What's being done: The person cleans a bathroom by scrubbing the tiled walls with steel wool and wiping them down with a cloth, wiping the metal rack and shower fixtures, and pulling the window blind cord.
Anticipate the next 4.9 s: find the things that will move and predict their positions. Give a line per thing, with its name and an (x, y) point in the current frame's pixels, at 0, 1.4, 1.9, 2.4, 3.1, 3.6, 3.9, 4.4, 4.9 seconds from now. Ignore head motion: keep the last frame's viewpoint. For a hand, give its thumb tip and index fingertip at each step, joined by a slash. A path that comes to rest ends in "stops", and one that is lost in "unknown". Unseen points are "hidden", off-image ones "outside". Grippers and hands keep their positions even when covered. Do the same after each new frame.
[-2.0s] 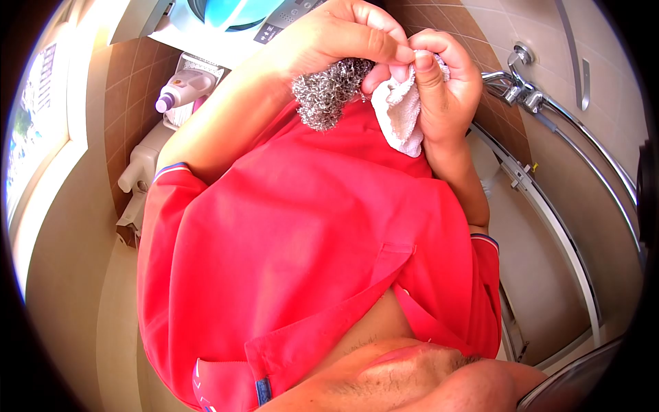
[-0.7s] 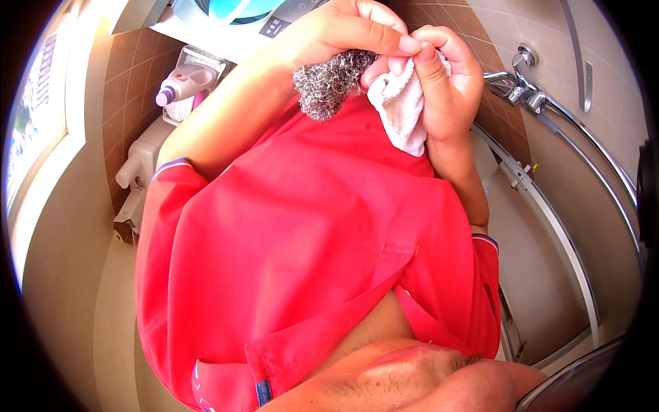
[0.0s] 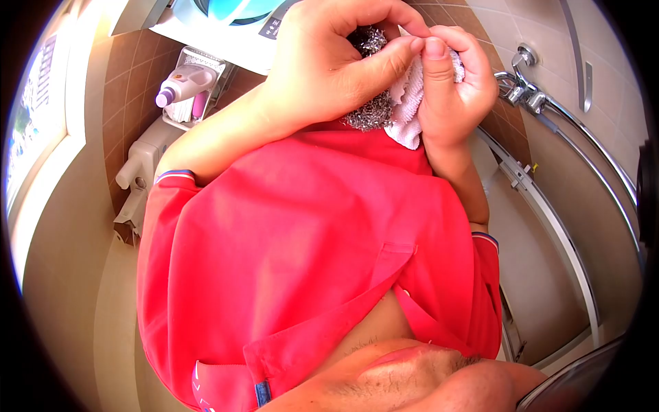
steel wool scrubber: (370, 93) (400, 89) (383, 70) (398, 67) (410, 70) (406, 67) (408, 65) (409, 53) (403, 37)
white cleaning cloth: (411, 99) (485, 14) (634, 214) hidden (629, 241) hidden (624, 245) hidden hidden
left hand: (411, 37)/(409, 32) (442, 48)/(458, 24) (435, 25)/(438, 33) (443, 37)/(441, 45) (450, 53)/(446, 63) (445, 45)/(443, 56) (449, 49)/(443, 59) (445, 35)/(441, 49) (431, 21)/(432, 33)
right hand: (424, 37)/(427, 35) (485, 52)/(513, 22) unknown

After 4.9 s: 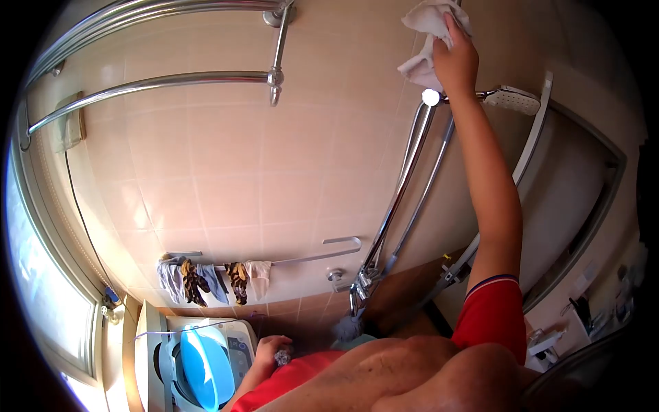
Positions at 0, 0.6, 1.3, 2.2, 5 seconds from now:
steel wool scrubber: (283, 356) (264, 361) (282, 362) (265, 379) (269, 367)
white cleaning cloth: (427, 41) outside (355, 16) (327, 24) (325, 19)
left hand: (282, 339)/(289, 342) (259, 345)/(266, 345) (279, 347)/(284, 348) (261, 366)/(266, 366) (269, 363)/(270, 358)
right hand: (437, 37)/(443, 15) outside outside outside outside

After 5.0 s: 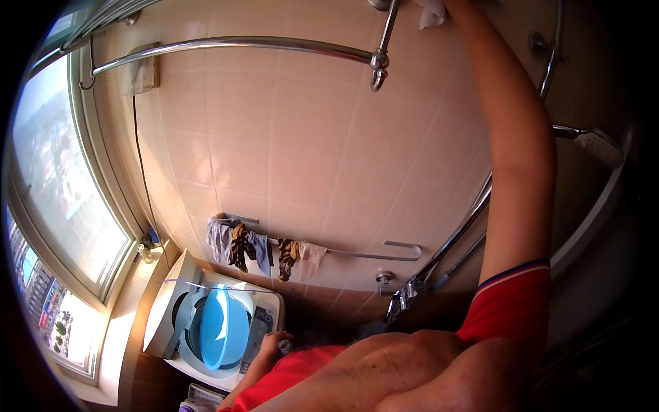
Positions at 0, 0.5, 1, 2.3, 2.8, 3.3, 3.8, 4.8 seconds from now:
steel wool scrubber: (285, 346) (282, 348) (278, 350) (288, 345) (288, 351) (280, 362) (276, 372) (287, 389)
white cleaning cloth: (430, 12) (429, 22) (428, 33) (470, 39) (436, 41) (331, 106) (290, 139) (308, 186)

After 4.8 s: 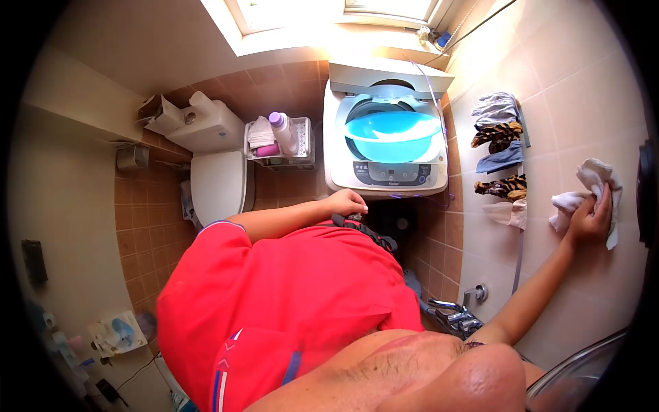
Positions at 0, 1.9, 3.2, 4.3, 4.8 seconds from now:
steel wool scrubber: (354, 216) (212, 143) (139, 12) stops
white cleaning cloth: (587, 198) outside hidden outside outside
left hand: (366, 210)/(363, 212) (211, 132)/(215, 133) outside outside outside
right hand: (601, 194)/(607, 184) outside outside outside outside

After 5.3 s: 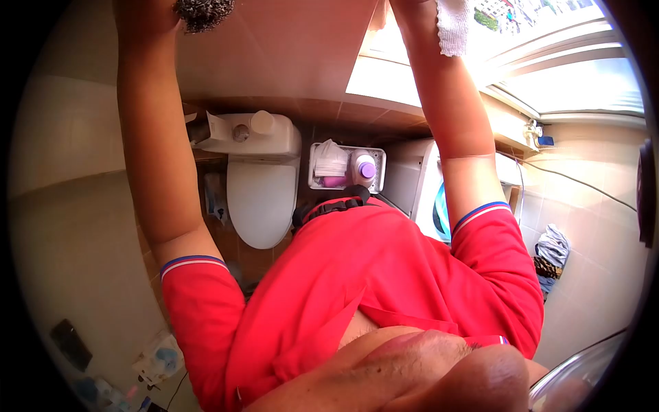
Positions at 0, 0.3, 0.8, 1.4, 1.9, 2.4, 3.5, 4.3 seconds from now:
steel wool scrubber: (204, 11) (200, 3) (254, 57) hidden hidden (318, 208) (292, 218) (301, 220)
white cleaning cloth: (452, 26) (361, 74) (385, 140) (355, 171) (334, 167) (378, 174) hidden outside
left hand: outside outside outside (375, 201)/(379, 183) (331, 188)/(331, 169) (292, 182)/(302, 175) (274, 195)/(282, 199) (293, 202)/(299, 205)
right hand: outside (374, 7)/outside (396, 107)/(383, 102) (373, 152)/(359, 123) (339, 193)/(330, 156) (387, 159)/(380, 150) unknown

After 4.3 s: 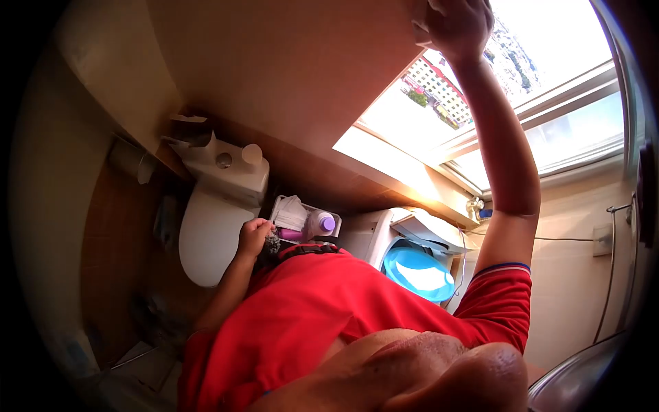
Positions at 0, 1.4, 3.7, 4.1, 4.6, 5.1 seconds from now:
steel wool scrubber: (271, 243) (297, 242) (319, 244) hidden hidden hidden
white cleaning cloth: (424, 26) (303, 213) (336, 223) (329, 223) (317, 222) (316, 222)
sliding window pane: (566, 139) (549, 147) (466, 49) stops
beaded blind cord: hidden hidden (522, 207) (551, 200) (561, 198) (559, 198)
left hand: (268, 224)/(272, 229) (298, 208)/(301, 205) (330, 220)/(325, 223) (323, 217)/(319, 218) (311, 216)/(308, 218) (311, 217)/(308, 220)
right hand: outside (507, 126)/(513, 127) (556, 192)/(550, 190) (554, 196)/(548, 194) (567, 194)/(570, 201) (571, 191)/(571, 197)

